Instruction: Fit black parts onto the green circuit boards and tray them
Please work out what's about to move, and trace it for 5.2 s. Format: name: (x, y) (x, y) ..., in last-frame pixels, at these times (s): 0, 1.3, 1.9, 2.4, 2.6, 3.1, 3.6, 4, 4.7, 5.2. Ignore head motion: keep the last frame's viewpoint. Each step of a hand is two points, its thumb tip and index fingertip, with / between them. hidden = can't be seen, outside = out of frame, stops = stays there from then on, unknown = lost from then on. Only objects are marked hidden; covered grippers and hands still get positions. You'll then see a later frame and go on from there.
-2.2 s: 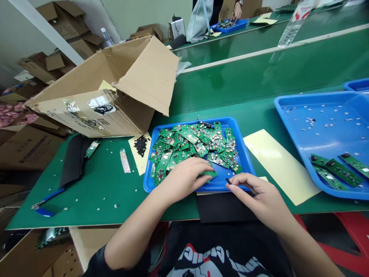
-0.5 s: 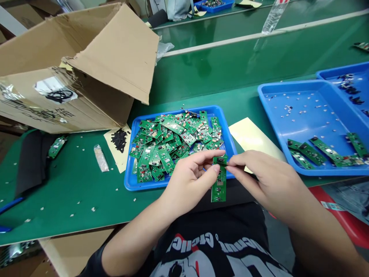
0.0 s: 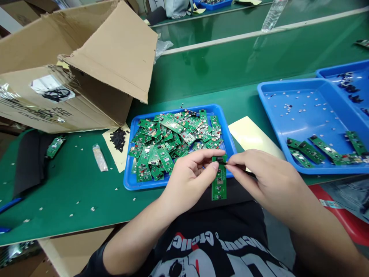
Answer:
green circuit board: (219, 178) (206, 189) (210, 156) (214, 150) (205, 144) (215, 148) (240, 157) (232, 183) (208, 169) (208, 174)
black foam strip: (228, 163) hidden (246, 173) (258, 172) (247, 176) (265, 176) (268, 176) (232, 148) (242, 164) (235, 183)
left hand: (219, 165)/(227, 157) (226, 173)/(237, 140) (222, 175)/(222, 167) (223, 181)/(221, 177) (219, 174)/(217, 174) (220, 180)/(221, 181) (249, 199)/(244, 165) (224, 161)/(230, 144) (218, 170)/(232, 156) (221, 173)/(222, 136)
right hand: (232, 167)/(227, 172) (238, 175)/(221, 181) (231, 170)/(222, 168) (242, 168)/(236, 173) (244, 171)/(241, 184) (247, 168)/(237, 173) (249, 169)/(230, 170) (246, 163)/(234, 166) (253, 165)/(240, 159) (243, 179)/(232, 186)

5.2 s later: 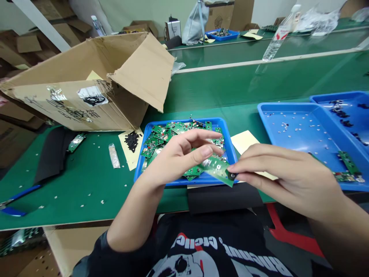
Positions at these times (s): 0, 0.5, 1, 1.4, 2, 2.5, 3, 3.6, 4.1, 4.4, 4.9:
green circuit board: (214, 166) (205, 151) (206, 151) (206, 153) (214, 164) (215, 167) (217, 162) (219, 156) (223, 162) (236, 174) (303, 167)
black foam strip: (234, 175) (241, 166) (229, 167) (251, 161) (233, 175) (234, 180) (235, 175) (237, 171) (230, 171) (240, 161) (317, 176)
left hand: (224, 163)/(226, 140) (215, 152)/(206, 128) (216, 144)/(196, 141) (215, 147)/(195, 143) (227, 162)/(208, 150) (231, 163)/(215, 152) (230, 179)/(233, 162) (215, 180)/(232, 175) (217, 187)/(231, 179) (224, 190)/(243, 190) (287, 162)/(280, 165)
right hand: (241, 173)/(232, 177) (234, 166)/(229, 168) (235, 173)/(228, 183) (248, 161)/(239, 165) (253, 167)/(236, 177) (249, 172)/(233, 184) (232, 163)/(226, 169) (237, 171)/(230, 167) (234, 168)/(232, 179) (245, 157)/(240, 162) (320, 178)/(310, 174)

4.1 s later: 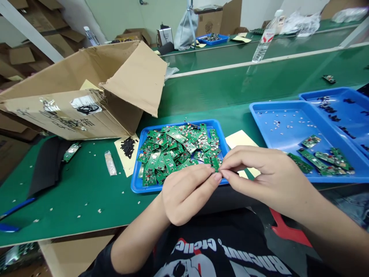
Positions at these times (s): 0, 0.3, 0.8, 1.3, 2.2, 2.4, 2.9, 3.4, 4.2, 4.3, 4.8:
green circuit board: (215, 164) (227, 175) (295, 164) hidden hidden hidden hidden hidden hidden hidden hidden
black foam strip: (222, 172) (232, 162) (309, 172) (272, 161) hidden hidden hidden hidden hidden hidden hidden
black foam sheet with yellow backing: (225, 199) (225, 199) (225, 199) (225, 199) (225, 199) (225, 199) (228, 199) (231, 203) stops
left hand: (210, 189)/(223, 180) (217, 192)/(234, 191) (279, 160)/(274, 163) (283, 167)/(282, 159) (136, 151)/(133, 148) (134, 152)/(127, 148) (182, 202)/(180, 202) (194, 217)/(191, 195) (194, 214)/(193, 201) (193, 214)/(193, 203) (197, 215)/(195, 199)
right hand: (226, 169)/(224, 180) (236, 158)/(232, 163) (311, 174)/(302, 170) unknown

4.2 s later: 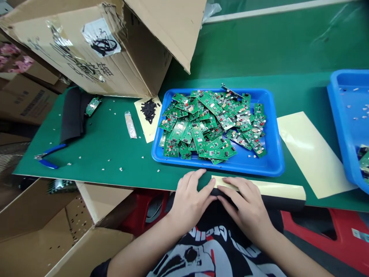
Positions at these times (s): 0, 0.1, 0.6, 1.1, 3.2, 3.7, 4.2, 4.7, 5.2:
black foam sheet with yellow backing: (258, 194) (259, 194) (259, 195) (260, 194) (247, 184) stops
black foam strip: hidden hidden hidden hidden hidden (285, 176) (284, 168) (290, 174) (326, 178)
green circuit board: (219, 148) (219, 148) (219, 148) (219, 148) (219, 148) (224, 146) (268, 178) (276, 192) (271, 187)
left hand: (212, 193)/(214, 181) (212, 192)/(214, 182) (216, 195)/(216, 179) (214, 193)/(214, 192) (225, 198)/(222, 178) (219, 153)/(219, 148) (289, 177)/(287, 160) (301, 189)/(291, 171) (296, 182)/(280, 152)

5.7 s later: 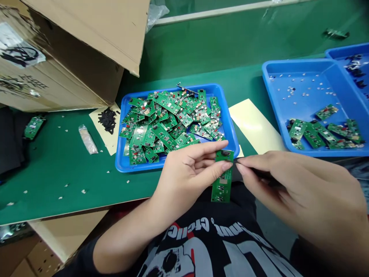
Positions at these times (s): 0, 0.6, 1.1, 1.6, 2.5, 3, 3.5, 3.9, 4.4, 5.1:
black foam strip: (254, 170) (254, 167) (255, 165) (235, 167) (249, 163) (240, 167) (229, 187) (255, 173) (226, 163) (230, 207)
green circuit board: (223, 177) (226, 178) (223, 181) (220, 190) (216, 147) (213, 149) (230, 164) (226, 165) (220, 187) (208, 232)
left hand: (234, 167)/(233, 146) (229, 161)/(237, 150) (225, 162)/(236, 158) (228, 172)/(241, 169) (220, 171)/(213, 145) (218, 176)/(216, 173) (229, 199)/(230, 187) unknown
right hand: (247, 170)/(245, 176) (245, 168)/(252, 183) (248, 165)/(247, 173) (252, 167)/(248, 176) (236, 164)/(233, 169) (241, 165)/(234, 172) (248, 181)/(234, 185) (244, 169)/(240, 179) (247, 168)/(231, 171) (244, 200)/(230, 209)

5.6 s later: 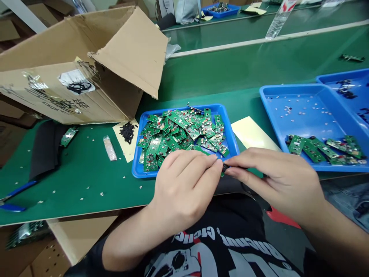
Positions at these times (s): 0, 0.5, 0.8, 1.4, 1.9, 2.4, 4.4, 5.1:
black foam strip: (228, 167) (230, 176) (229, 178) (225, 163) (219, 158) (216, 158) hidden (241, 144)
green circuit board: (206, 156) (225, 174) (223, 161) (239, 152) (237, 147) (230, 155) hidden hidden
left hand: (217, 172)/(222, 170) (217, 180)/(224, 177) (215, 181)/(224, 183) (224, 170)/(223, 157) (224, 167)/(222, 153) (225, 168)/(220, 156) (228, 124)/(225, 121) (205, 136)/(201, 129)
right hand: (232, 167)/(225, 171) (239, 171)/(227, 175) (236, 175)/(230, 183) (235, 168)/(230, 176) (233, 168)/(228, 170) (236, 163)/(228, 153) unknown

